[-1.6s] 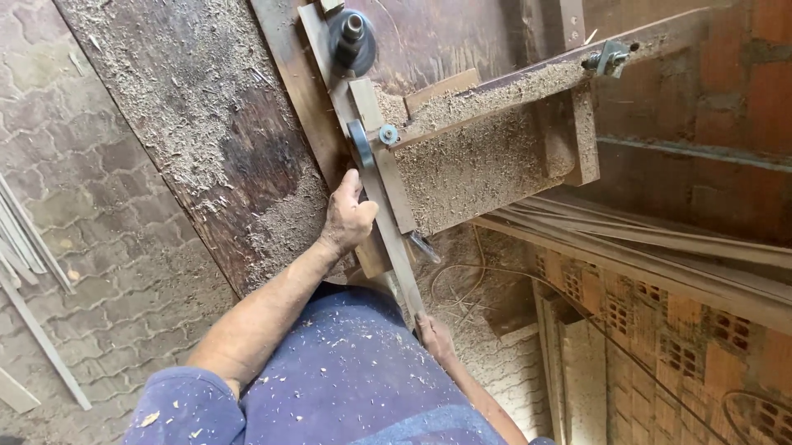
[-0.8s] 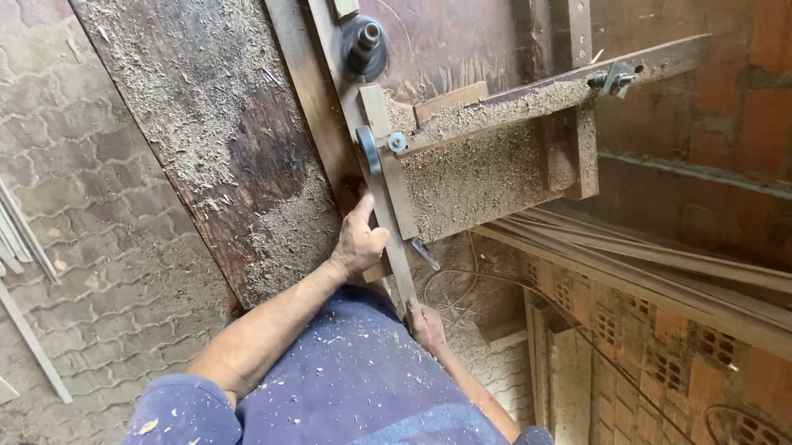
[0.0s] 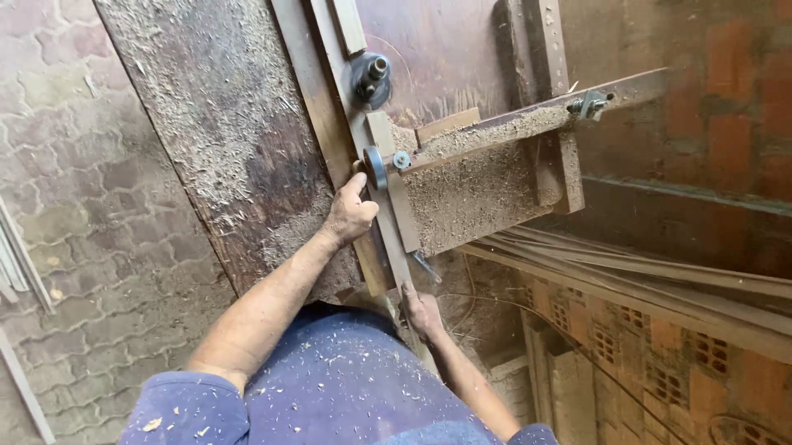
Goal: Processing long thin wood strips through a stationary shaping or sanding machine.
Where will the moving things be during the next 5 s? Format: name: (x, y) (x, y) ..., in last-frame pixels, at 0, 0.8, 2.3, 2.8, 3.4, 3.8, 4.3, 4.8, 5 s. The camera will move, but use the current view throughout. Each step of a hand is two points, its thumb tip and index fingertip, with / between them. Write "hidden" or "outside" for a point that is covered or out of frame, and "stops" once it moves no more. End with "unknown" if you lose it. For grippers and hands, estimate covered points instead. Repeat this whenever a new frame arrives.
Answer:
long thin wood strip: (377, 198) (356, 113) (339, 55) (337, 76) (340, 79) (337, 64) (335, 48) stops
right hand: (407, 283)/(402, 310) (416, 280)/(414, 291) (387, 212)/(373, 207) (378, 204)/(368, 192) (393, 260)/(377, 257) (390, 239)/(373, 236) (385, 213)/(373, 208) (394, 240)/(382, 245) (396, 264)/(385, 265)

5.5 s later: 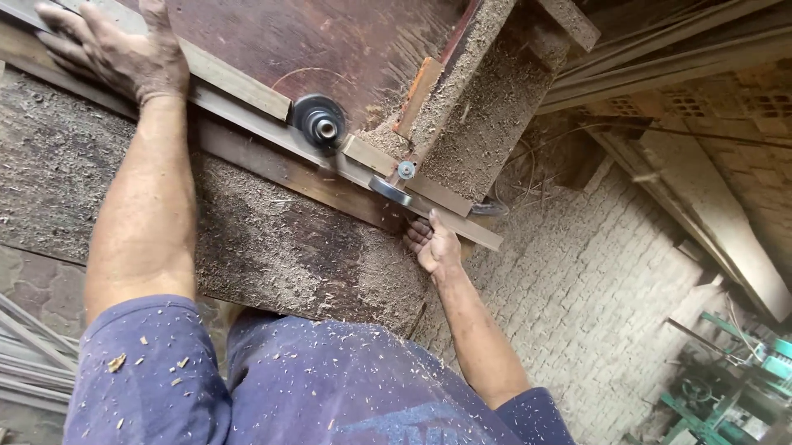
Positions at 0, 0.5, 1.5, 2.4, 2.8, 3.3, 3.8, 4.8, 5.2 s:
long thin wood strip: (247, 119) (236, 101) (241, 111) (238, 107) (220, 99) (241, 113) (48, 9) (69, 35) outside
left hand: outside outside (182, 2)/(133, 11) (188, 7)/(150, 21) outside (200, 17)/(162, 30) (181, 4)/(145, 14) outside outside
right hand: (435, 211)/(422, 220) (409, 191)/(403, 188) (451, 224)/(465, 232) (425, 215)/(435, 218) (407, 203)/(420, 208) (405, 204)/(410, 204) (408, 205)/(411, 193) (338, 218)/(329, 221) (194, 72)/(199, 95)

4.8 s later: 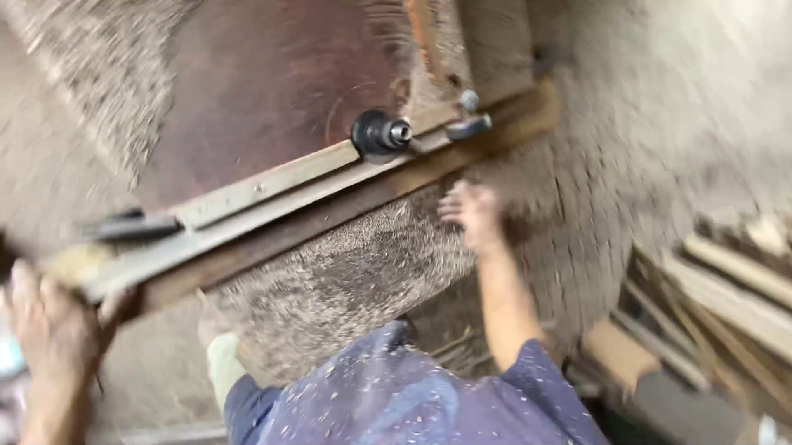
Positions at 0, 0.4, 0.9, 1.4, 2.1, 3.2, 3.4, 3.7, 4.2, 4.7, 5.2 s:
long thin wood strip: (210, 239) (167, 246) (149, 259) (177, 243) (177, 241) (176, 240) (165, 243) (159, 246) (146, 253) (144, 253) (137, 258)
left hand: (126, 293)/(64, 295) (87, 305)/(60, 293) (77, 306)/(54, 293) (57, 313)/(22, 306) (41, 321)/(9, 315) (50, 310)/(18, 306) (44, 314)/(12, 311) (33, 319)/(2, 314) (22, 324)/outside (16, 328)/outside (8, 334)/outside
right hand: (457, 181)/(451, 189) (297, 187)/(306, 196) (297, 193)/(300, 202) (282, 195)/(288, 204) (305, 185)/(308, 195) (302, 184)/(304, 195) (297, 186)/(306, 196) (289, 189)/(295, 200) (280, 194)/(285, 205) (277, 196)/(289, 206) (271, 199)/(277, 210)

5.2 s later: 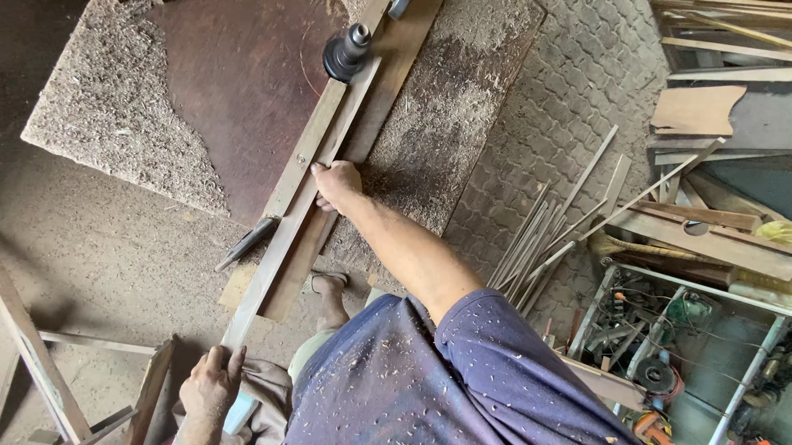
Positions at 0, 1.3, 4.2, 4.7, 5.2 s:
long thin wood strip: (270, 263) (445, 276) hidden hidden hidden
left hand: (242, 352)/(225, 361) (381, 313)/(368, 302) outside outside outside
right hand: (316, 165)/(325, 173) (475, 273)/(506, 245) unknown

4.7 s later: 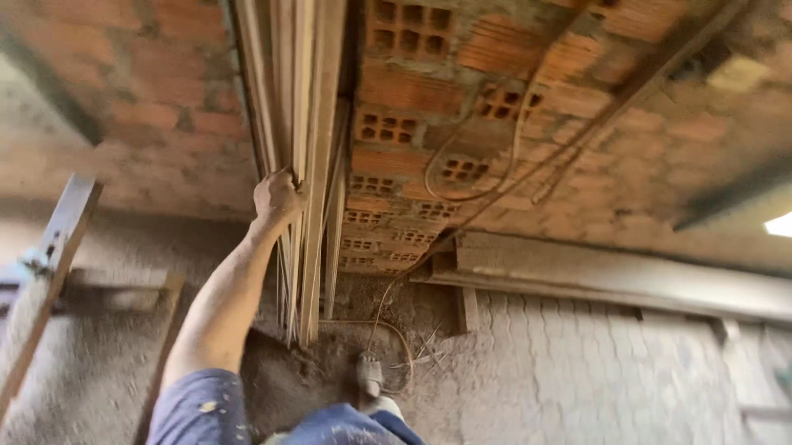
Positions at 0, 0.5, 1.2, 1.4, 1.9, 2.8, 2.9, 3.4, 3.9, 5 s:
long thin wood strip: (282, 155) (187, 251) outside outside outside (116, 272) (144, 246) (93, 284) (5, 419) outside
left hand: (303, 183)/(295, 186) (255, 276)/(256, 270) outside outside outside outside outside outside outside outside

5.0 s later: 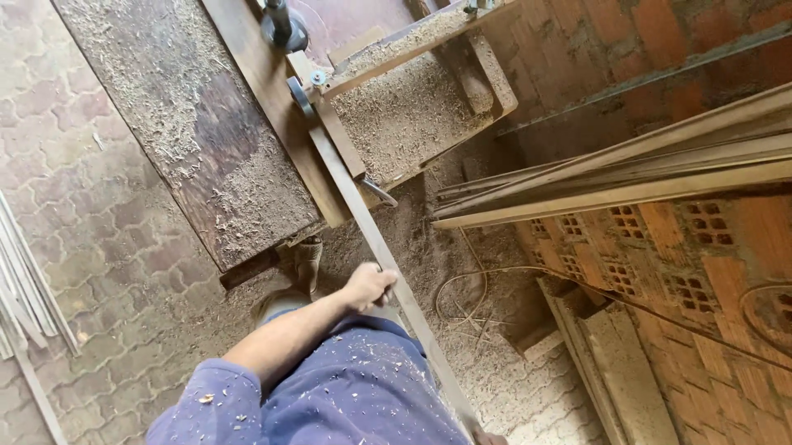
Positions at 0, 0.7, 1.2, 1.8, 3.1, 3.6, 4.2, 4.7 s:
long thin wood strip: (386, 262) (385, 245) (374, 225) (365, 215) (356, 210) (350, 204) (347, 196) (347, 188)
left hand: (394, 277)/(391, 291) (341, 189)/(337, 190) (328, 150)/(319, 146) (316, 142)/(306, 133) (321, 148)/(312, 141) (313, 146)/(303, 138) (316, 149)/(307, 144) (317, 147)/(307, 127)
right hand: (472, 413)/(471, 425) (460, 378)/(465, 398) (453, 367)/(454, 391) (449, 365)/(451, 390) (437, 354)/(444, 379) (433, 352)/(439, 372) (429, 341)/(435, 358) (425, 326)/(433, 348)

